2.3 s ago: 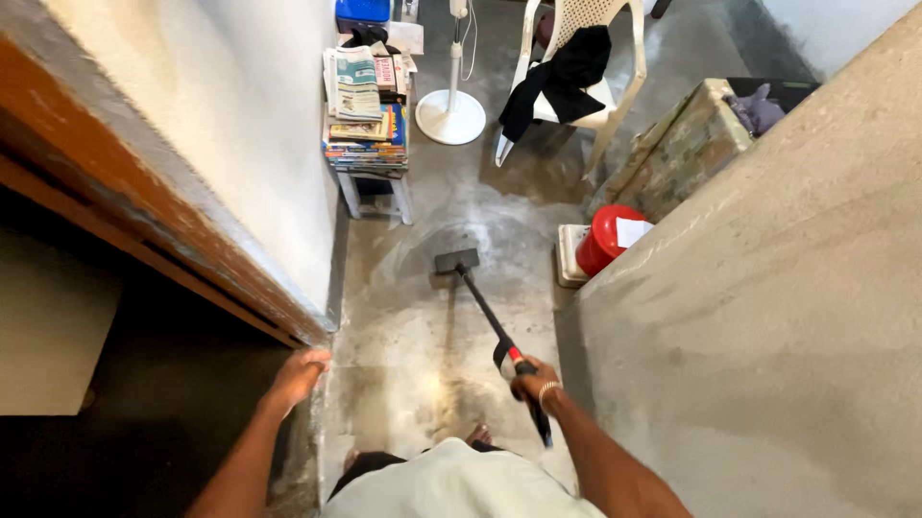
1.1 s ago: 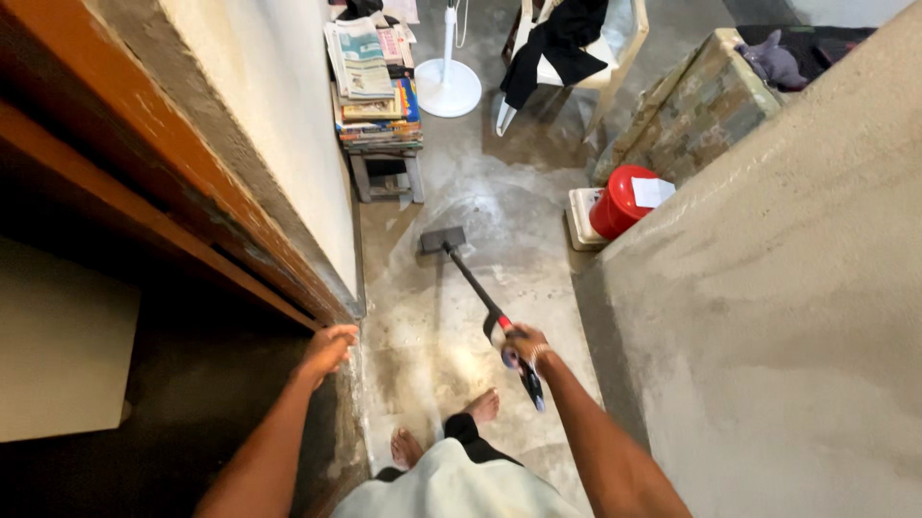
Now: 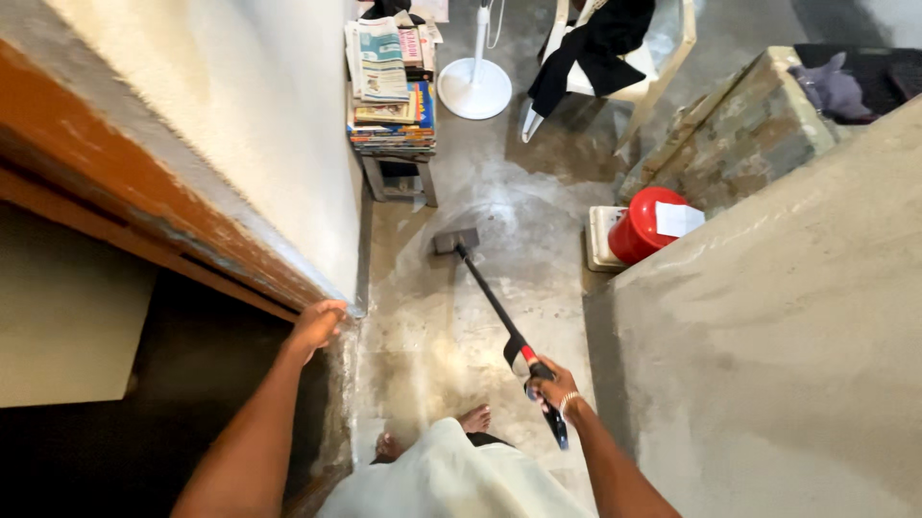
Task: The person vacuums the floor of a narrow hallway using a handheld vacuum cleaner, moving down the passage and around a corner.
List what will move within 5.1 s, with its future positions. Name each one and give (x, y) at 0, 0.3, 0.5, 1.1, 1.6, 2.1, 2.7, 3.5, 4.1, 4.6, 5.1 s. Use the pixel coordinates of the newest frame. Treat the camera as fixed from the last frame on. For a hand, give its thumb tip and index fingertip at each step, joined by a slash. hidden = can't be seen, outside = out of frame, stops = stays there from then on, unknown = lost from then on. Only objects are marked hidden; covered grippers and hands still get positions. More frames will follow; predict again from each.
black and red stick vacuum cleaner: (510, 327) (523, 320) (527, 314) (525, 332) (541, 434) (579, 444) (631, 501) outside outside outside outside
left hand: (341, 313)/(346, 307) (365, 306)/(371, 300) (374, 313)/(377, 308) (345, 332)/(349, 325) (338, 384)/(351, 369) (343, 441)/(353, 423) outside outside outside outside outside
right hand: (532, 386)/(532, 355) (539, 366)/(535, 346) (539, 358)/(535, 343) (537, 379)/(538, 355) (557, 509)/(564, 471) (587, 498)/(594, 467) outside outside outside outside outside

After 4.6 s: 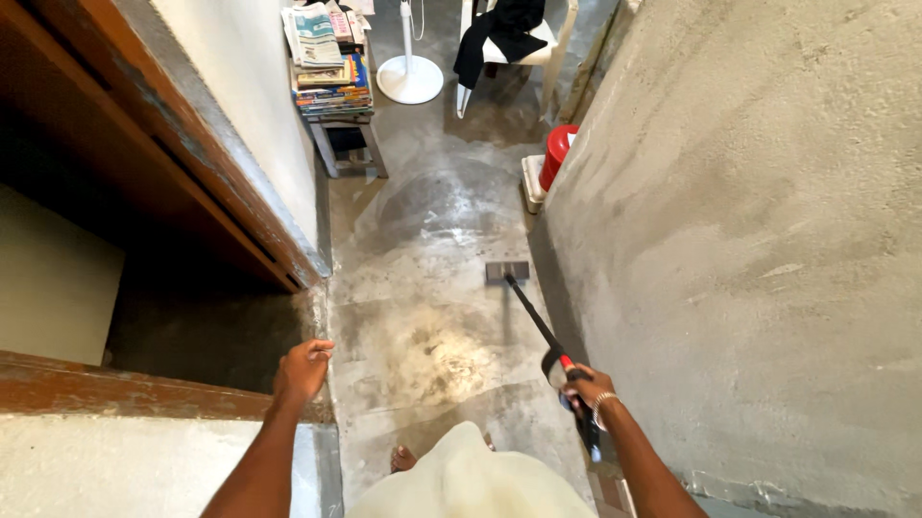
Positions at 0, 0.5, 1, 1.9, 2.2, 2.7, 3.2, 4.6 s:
black and red stick vacuum cleaner: (553, 345) (552, 328) (546, 367) (446, 348) (423, 347) (388, 330) (345, 386) (358, 388)
left hand: (324, 354)/(329, 346) (323, 351)/(328, 340) (311, 360)/(315, 350) (421, 356)/(421, 370) (433, 360)/(435, 375) (397, 362)/(388, 367) (357, 445)/(349, 423) (370, 426)/(369, 422)
right hand: (565, 389)/(564, 370) (562, 364)/(560, 350) (568, 416)/(569, 385) (460, 351)/(458, 367) (452, 336)/(449, 351) (536, 318)/(533, 317) (524, 330)/(520, 328) (555, 363)/(547, 358)

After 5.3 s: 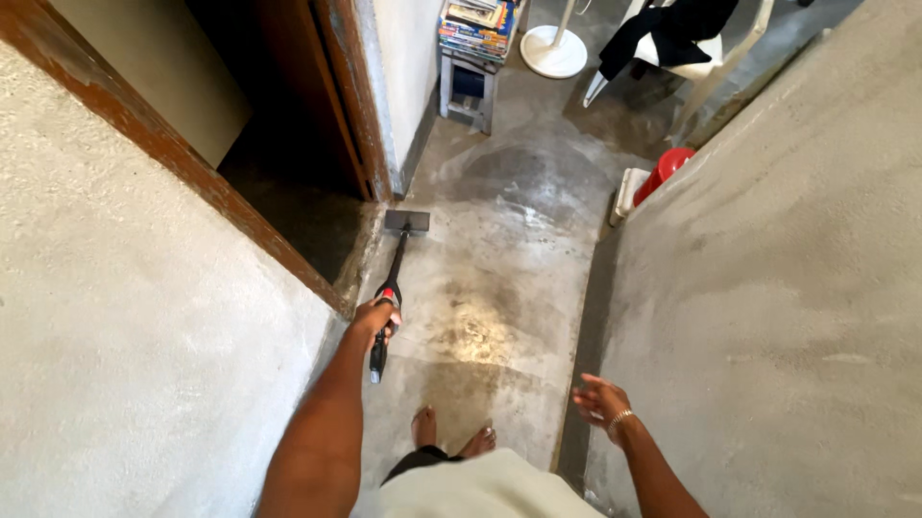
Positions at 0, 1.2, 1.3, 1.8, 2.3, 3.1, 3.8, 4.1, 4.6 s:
black and red stick vacuum cleaner: (392, 283) (388, 291) (383, 311) (402, 274) (383, 333) (396, 310) (392, 319) (398, 271) (394, 255)
left hand: (397, 320)/(394, 315) (380, 324)/(386, 322) (377, 356)/(383, 343) (396, 313)/(399, 298) (371, 387)/(377, 360) (392, 348)/(394, 339) (383, 359)/(386, 345) (396, 303)/(395, 300) (395, 286)/(394, 284)
right hand: (591, 386)/(583, 380) (555, 378)/(551, 375) (552, 372)/(550, 369) (555, 325)/(562, 299) (572, 366)/(578, 339) (593, 381)/(607, 358) (586, 383)/(601, 362) (598, 402)/(608, 380) (567, 330)/(579, 310)

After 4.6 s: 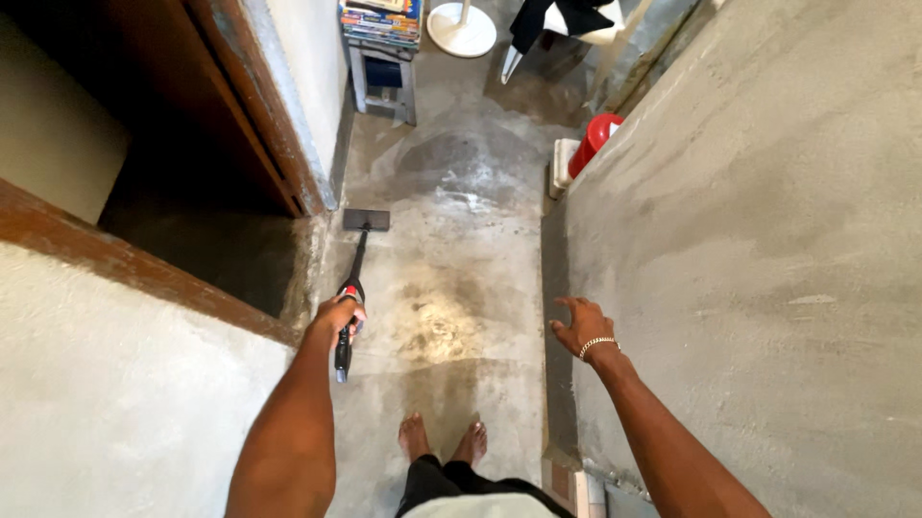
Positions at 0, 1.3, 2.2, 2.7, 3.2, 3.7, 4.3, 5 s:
black and red stick vacuum cleaner: (353, 282) (355, 288) (397, 281) (427, 218) (394, 293) (439, 222) (422, 258) (424, 205)
left hand: (362, 316)/(360, 313) (360, 331)/(360, 319) (393, 332)/(385, 310) (419, 257)/(421, 248) (372, 349)/(378, 325) (428, 258)/(433, 253) (410, 304)/(416, 287) (412, 246)/(413, 237)
right hand: (554, 325)/(560, 301) (543, 315)/(547, 300) (586, 303)/(587, 299) (597, 303)/(599, 295) (591, 298)/(590, 289) (596, 319)/(596, 308) (583, 324)/(583, 315) (596, 336)/(599, 327)

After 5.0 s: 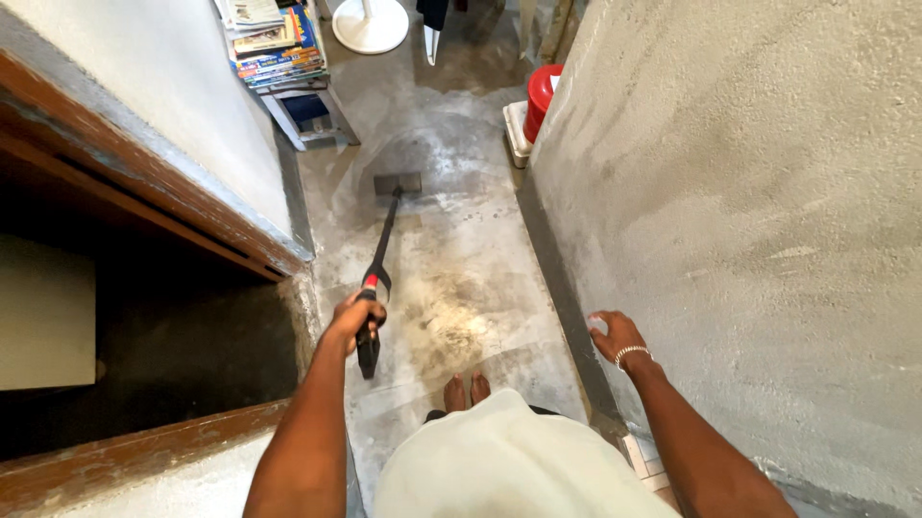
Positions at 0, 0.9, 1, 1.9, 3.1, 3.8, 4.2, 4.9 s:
black and red stick vacuum cleaner: (377, 265) (389, 283) (393, 291) (423, 265) (444, 260) (426, 314) (403, 348) (357, 501)
left hand: (380, 311)/(379, 299) (393, 321)/(394, 315) (397, 331)/(398, 327) (421, 308)/(421, 299) (434, 298)/(441, 289) (416, 368)/(422, 343) (406, 397)/(409, 380) outside
right hand: (593, 330)/(594, 318) (600, 328)/(601, 316) (604, 330)/(604, 318) (621, 337)/(622, 325) (629, 383)/(629, 370) (579, 357)/(581, 348) (582, 390)/(580, 377) (561, 471)/(558, 455)

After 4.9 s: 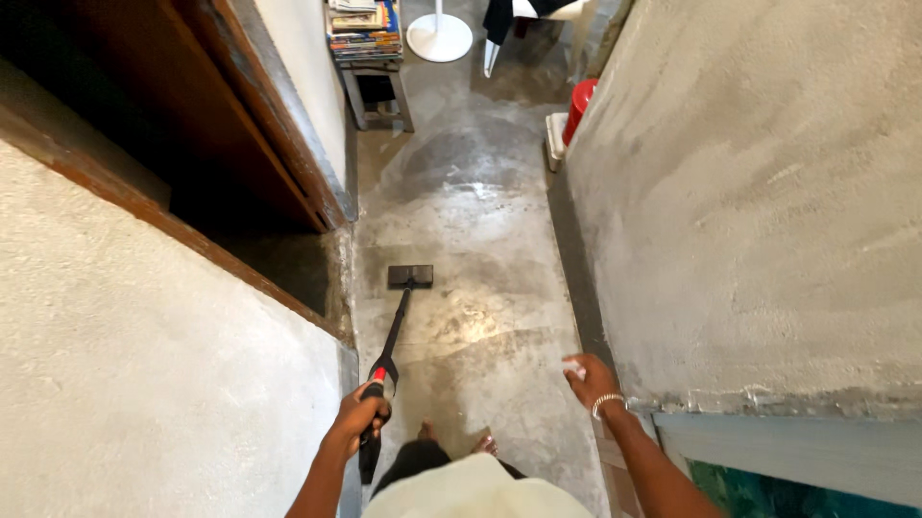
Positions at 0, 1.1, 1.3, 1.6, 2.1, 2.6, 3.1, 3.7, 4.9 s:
black and red stick vacuum cleaner: (386, 357) (348, 313) (350, 310) (359, 353) (413, 320) (477, 349) (485, 307) (466, 345) (402, 334)
left hand: (384, 409)/(384, 380) (353, 353)/(354, 345) (355, 351)/(358, 341) (363, 405)/(360, 380) (420, 359)/(420, 353) (484, 395)/(479, 377) (494, 350)/(488, 331) (471, 391)/(465, 367) (404, 382)/(402, 359)
right hand: (567, 371)/(565, 359) (515, 322)/(514, 310) (525, 319)/(525, 307) (547, 353)/(547, 340) (614, 351)/(609, 337) (640, 375)/(634, 360) (634, 375)/(629, 362) (622, 366)/(619, 352) (589, 334)/(589, 319)

